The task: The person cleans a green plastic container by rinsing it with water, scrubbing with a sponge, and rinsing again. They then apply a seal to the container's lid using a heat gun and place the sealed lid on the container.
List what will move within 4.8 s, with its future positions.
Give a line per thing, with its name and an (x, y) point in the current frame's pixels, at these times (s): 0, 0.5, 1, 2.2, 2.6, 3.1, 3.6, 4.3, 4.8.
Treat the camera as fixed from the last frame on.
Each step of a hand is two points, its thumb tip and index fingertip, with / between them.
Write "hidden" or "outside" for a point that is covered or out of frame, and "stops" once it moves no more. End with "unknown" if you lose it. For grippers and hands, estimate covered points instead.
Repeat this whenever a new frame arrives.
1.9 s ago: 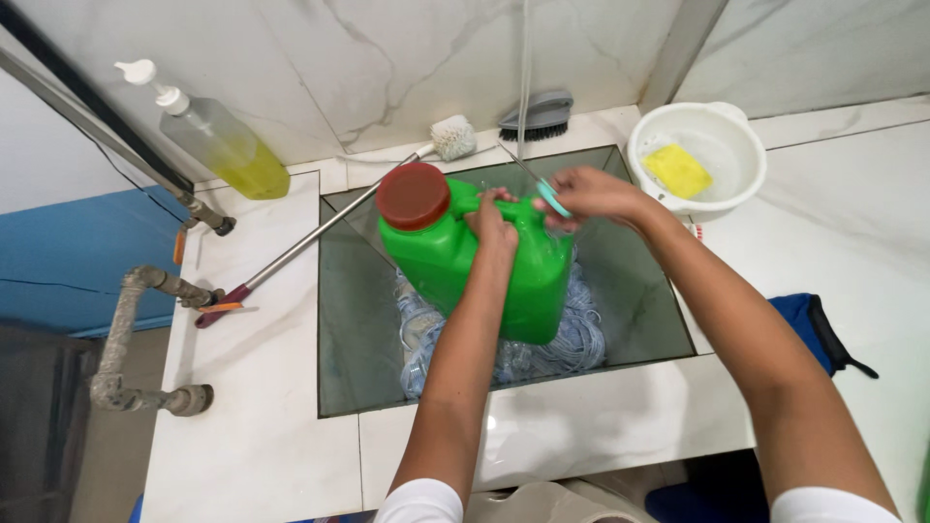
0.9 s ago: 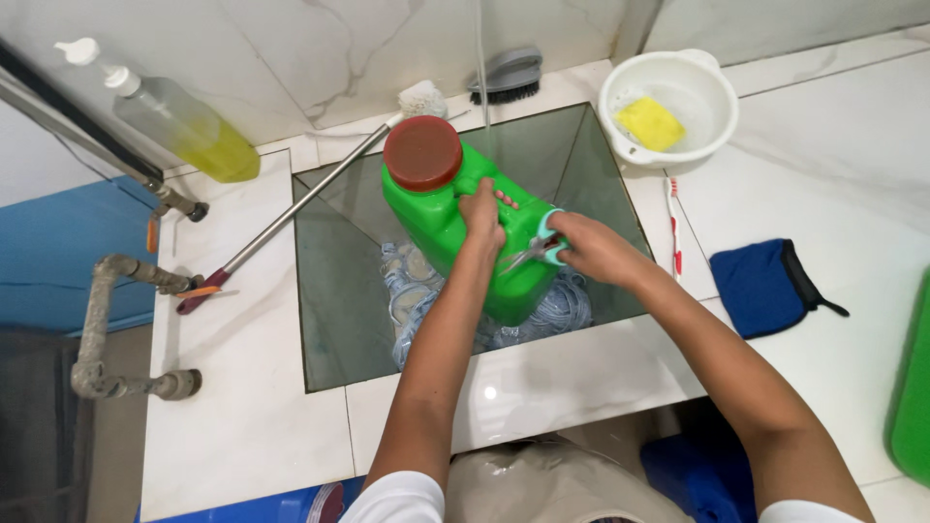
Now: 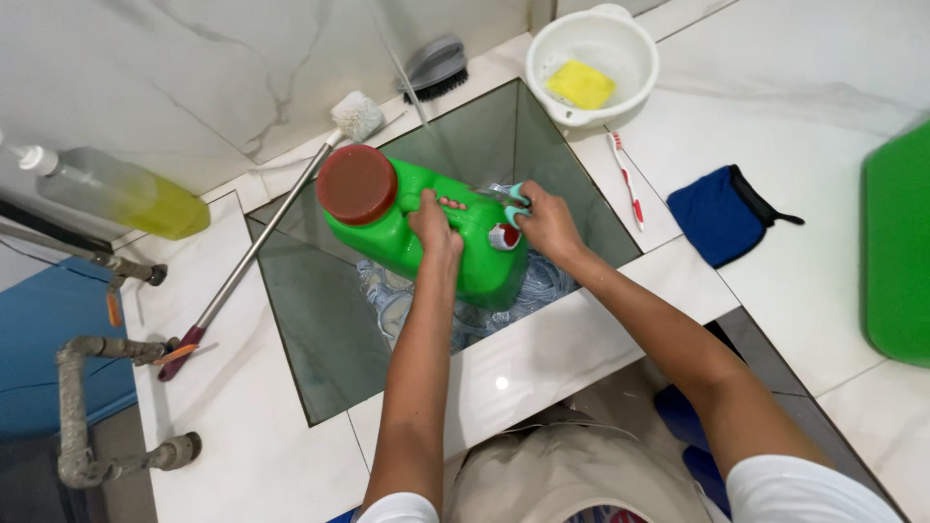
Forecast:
green plastic jerrycan: (436, 240) (426, 247) (462, 245) (441, 251) (425, 233) (405, 270) (406, 264) (426, 253) (425, 261)
brownish-red screw lid: (356, 183) (348, 176) (495, 164) (444, 170) (353, 178) (314, 227) (323, 218) (377, 301) (360, 324)
teal-handled scissors: (509, 199) (583, 183) (669, 149) (680, 160) stops
yellow sponge: (580, 84) (580, 84) (580, 84) (439, 127) (450, 192) (459, 249) (477, 247) (419, 169) (415, 173)
small white plastic seal: (503, 237) (557, 192) hidden hidden hidden hidden hidden hidden hidden
left hand: (433, 192)/(434, 194) (405, 217)/(407, 222) (446, 236)/(437, 213) (433, 236)/(408, 245) (371, 235)/(358, 252) (332, 270)/(331, 289) (322, 271)/(344, 291) (379, 235)/(347, 206) (390, 261)/(372, 229)
right hand: (518, 214)/(522, 197) (584, 188)/(610, 164) (679, 157)/(676, 155) (449, 130)/(452, 139) (406, 292)/(393, 279) (457, 254)/(449, 242) (461, 247)/(469, 230) (415, 203)/(410, 181) (424, 186)/(418, 193)

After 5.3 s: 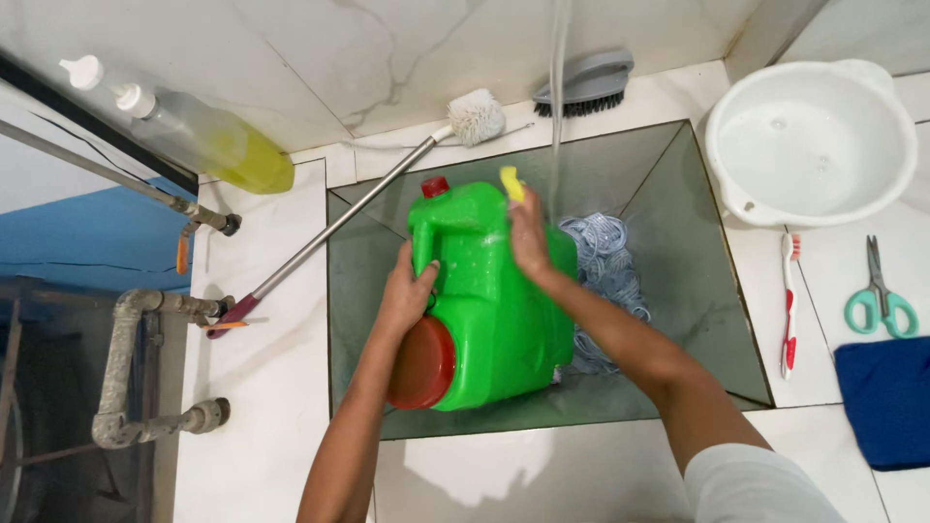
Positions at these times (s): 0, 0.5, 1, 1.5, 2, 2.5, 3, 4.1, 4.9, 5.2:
green plastic jerrycan: (491, 298) (514, 287) (505, 280) (536, 268) (544, 261) (573, 292) stops
brownish-red screw lid: (421, 363) (440, 345) (440, 336) (455, 307) (488, 267) (508, 290) stops
yellow sponge: (511, 185) (462, 219) (515, 253) (800, 142) stops
left hand: (433, 264)/(422, 240) (477, 241)/(461, 221) (473, 227)/(457, 218) (516, 214)/(502, 184) (546, 150)/(551, 150) (566, 144)/(575, 121) (635, 242)/(617, 246) outside outside outside
right hand: (519, 223)/(527, 204) (486, 259)/(472, 232) (548, 255)/(532, 241) (555, 129)/(548, 141) (526, 86)/(533, 114) (533, 137)/(523, 154) (634, 172)/(624, 175) outside outside outside

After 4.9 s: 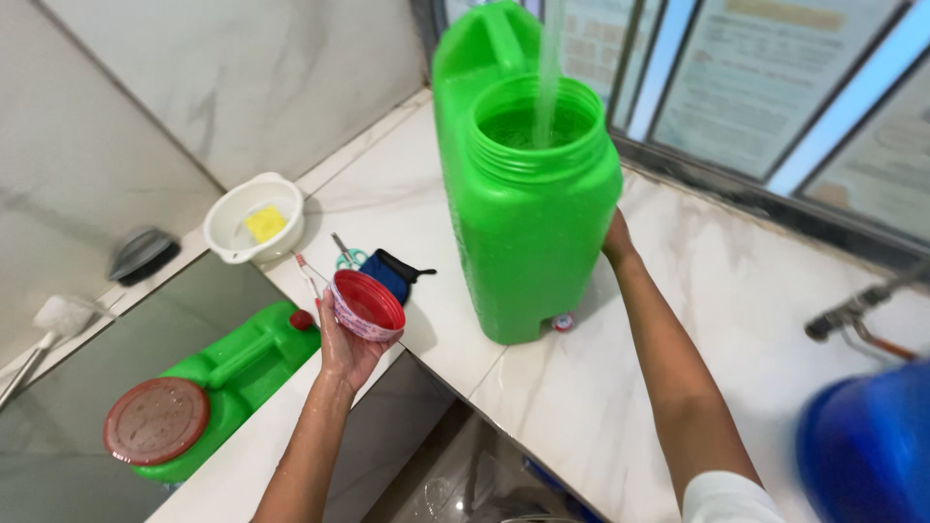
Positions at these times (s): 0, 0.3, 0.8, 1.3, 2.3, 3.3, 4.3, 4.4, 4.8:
red lid with printed seal: (366, 305) (358, 273) (439, 66) (448, 65) (445, 67) (453, 66) stops
left hand: (323, 290)/(370, 282) (315, 262)/(358, 245) (430, 76)/(425, 43) (449, 88)/(430, 40) (449, 92)/(429, 42) stops
right hand: (574, 204)/(574, 188) (569, 195)/(570, 174) (564, 194)/(568, 165) (589, 218)/(591, 196) (566, 191)/(562, 168) (604, 231)/(613, 215) (583, 219)/(592, 190) (588, 226)/(598, 193) (608, 252)/(623, 216)

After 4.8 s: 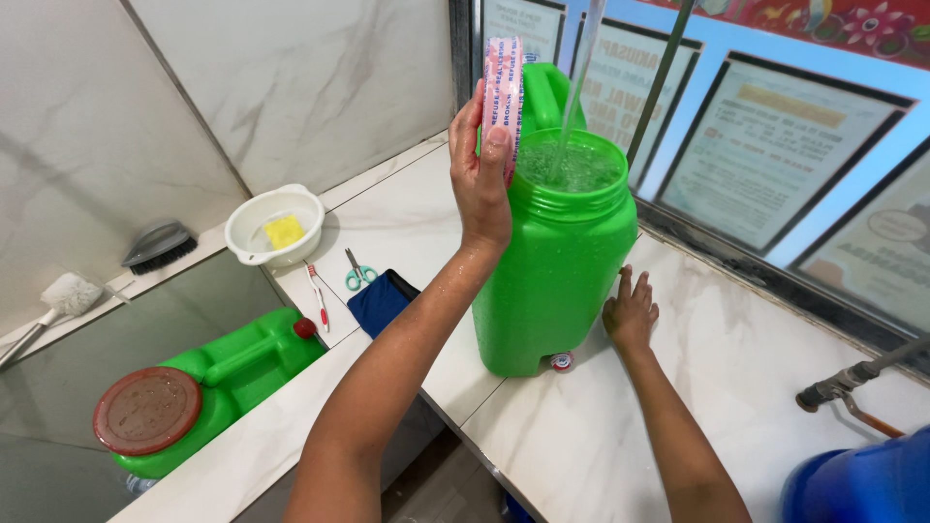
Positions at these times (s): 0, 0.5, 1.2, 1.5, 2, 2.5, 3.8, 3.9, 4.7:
green plastic jerrycan: (224, 385) (224, 385) (224, 385) (224, 385) (224, 385) (224, 385) (224, 385) (224, 385) (171, 383)
brownish-red screw lid: (147, 410) (147, 410) (147, 410) (147, 410) (147, 410) (147, 410) (147, 410) (147, 410) (76, 452)
green plastic jerrycan with spigot: (554, 244) (554, 244) (554, 244) (554, 244) (554, 244) (529, 245) (400, 109) (391, 91) (276, 168)
red lid with printed seal: (503, 109) (574, 135) (567, 163) (575, 169) (579, 176) (592, 211) hidden hidden hidden
left hand: (499, 131)/(483, 87) (587, 174)/(561, 118) (512, 153)/(499, 126) (518, 144)/(504, 123) (526, 139)/(547, 112) (539, 134)/(542, 120) unknown
right hand: (612, 301)/(630, 269) (657, 127)/(635, 111) (616, 105)/(591, 107) (629, 139)/(602, 141) (628, 202)/(637, 173) (486, 345)/(556, 334) (372, 179)/(432, 139) (380, 171)/(436, 130) (139, 273)/(140, 282)

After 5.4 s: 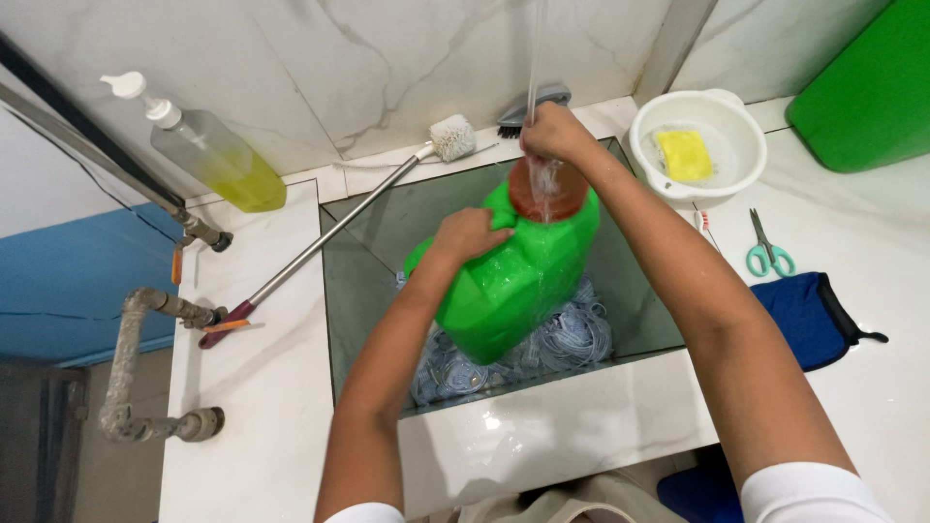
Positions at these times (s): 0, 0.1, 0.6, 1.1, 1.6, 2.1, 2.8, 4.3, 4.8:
brownish-red screw lid: (548, 187) (516, 185) (547, 183) (584, 232) (574, 214) (527, 169) (479, 163) (738, 261) (738, 261)
left hand: (509, 233)/(484, 230) (487, 241)/(466, 236) (510, 223)/(495, 205) (521, 241)/(515, 229) (514, 241)/(508, 227) (493, 281)/(484, 265) (509, 230)/(495, 203) (481, 202)/(476, 203) (488, 229)/(482, 227)
right hand: (534, 134)/(532, 146) (536, 136)/(537, 144) (509, 123)/(530, 123) (539, 215)/(553, 212) (557, 258)/(547, 204) (561, 145)/(535, 137) (507, 155)/(500, 135) (527, 120)/(504, 126) (517, 228)/(509, 178)

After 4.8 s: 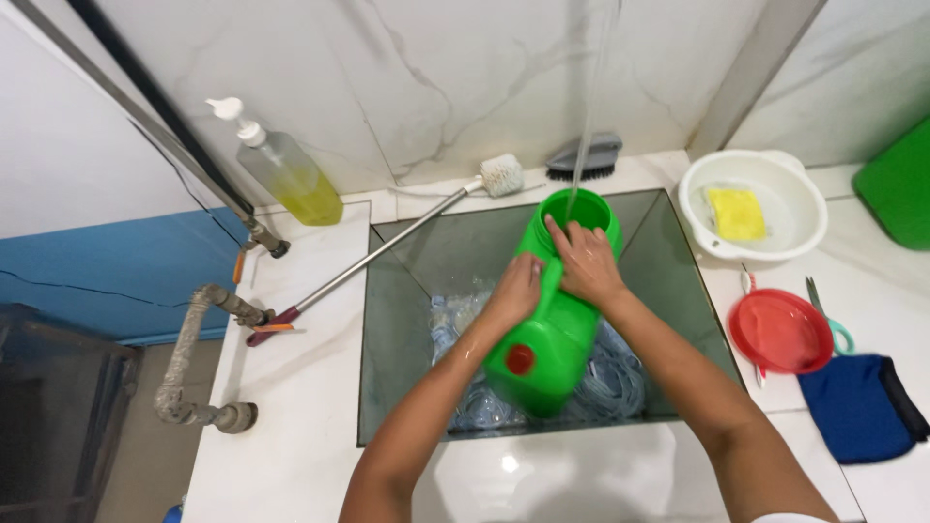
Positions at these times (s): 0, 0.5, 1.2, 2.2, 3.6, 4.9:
green plastic jerrycan: (555, 312) (498, 225) (455, 204) (450, 224) (530, 189) (553, 318)
left hand: (529, 266)/(523, 263) (385, 307)/(410, 310) (301, 327)/(317, 310) (291, 332)/(309, 326) (242, 158)/(275, 122) (548, 288)/(545, 273)
right hand: (558, 268)/(555, 218) (532, 138)/(552, 92) (565, 88)/(580, 83) (540, 111)/(567, 113) (552, 250)/(541, 239) (567, 284)/(574, 236)

